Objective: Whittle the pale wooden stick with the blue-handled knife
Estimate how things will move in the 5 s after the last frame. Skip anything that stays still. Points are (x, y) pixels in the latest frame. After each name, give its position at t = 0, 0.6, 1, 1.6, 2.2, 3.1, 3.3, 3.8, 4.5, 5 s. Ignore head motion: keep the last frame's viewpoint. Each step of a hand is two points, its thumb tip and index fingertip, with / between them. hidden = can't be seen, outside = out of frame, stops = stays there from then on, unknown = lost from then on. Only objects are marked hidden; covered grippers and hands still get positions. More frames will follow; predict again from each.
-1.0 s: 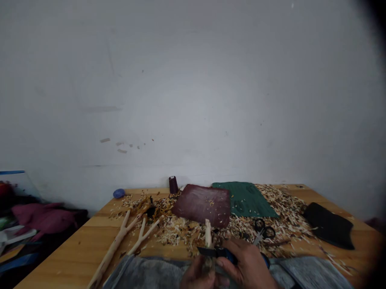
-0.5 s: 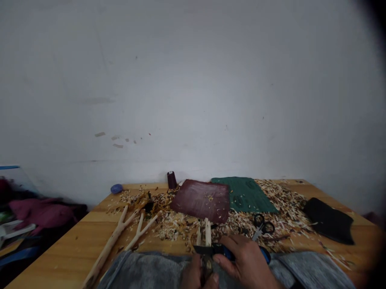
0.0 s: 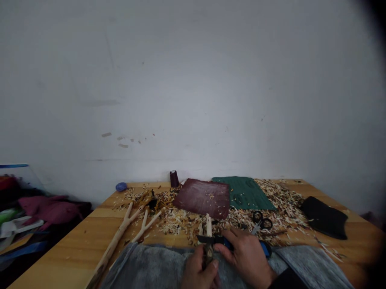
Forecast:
blue-handled knife: (226, 242) (228, 239) (225, 245) (230, 235) (226, 240) (238, 226) (230, 238) (225, 243) (234, 231) (234, 228)
left hand: (217, 258)/(214, 251) (214, 251)/(216, 252) unknown
right hand: (215, 245)/(223, 243) (218, 242)/(223, 242) (215, 248)/(223, 246) (223, 235)/(229, 232) (218, 243)/(223, 242) (231, 225)/(234, 224) (219, 240)/(223, 237) (216, 248)/(223, 244) (227, 231)/(228, 227) (227, 230)/(230, 226)

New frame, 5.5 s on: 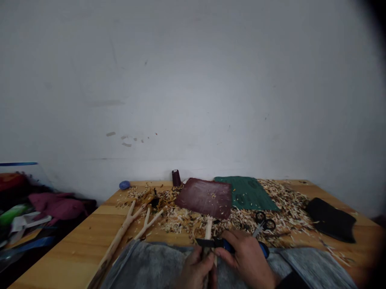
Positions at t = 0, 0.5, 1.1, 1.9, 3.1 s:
blue-handled knife: (225, 244) (241, 225) (224, 249) (227, 241) (227, 240)
right hand: (215, 250)/(222, 246) (231, 226)/(235, 225) (214, 254)/(220, 251) (217, 249)/(224, 241) (220, 242)/(225, 238)

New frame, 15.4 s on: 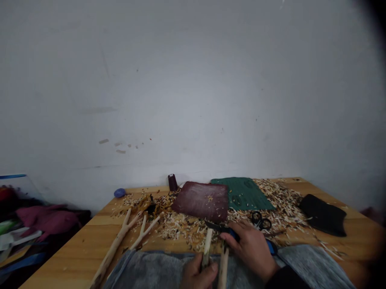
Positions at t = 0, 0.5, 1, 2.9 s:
blue-handled knife: (230, 232) (222, 246) (229, 235) (222, 248)
right hand: (223, 234)/(227, 230) (211, 255)/(217, 247) (220, 240)/(224, 233) (212, 255)/(220, 251)

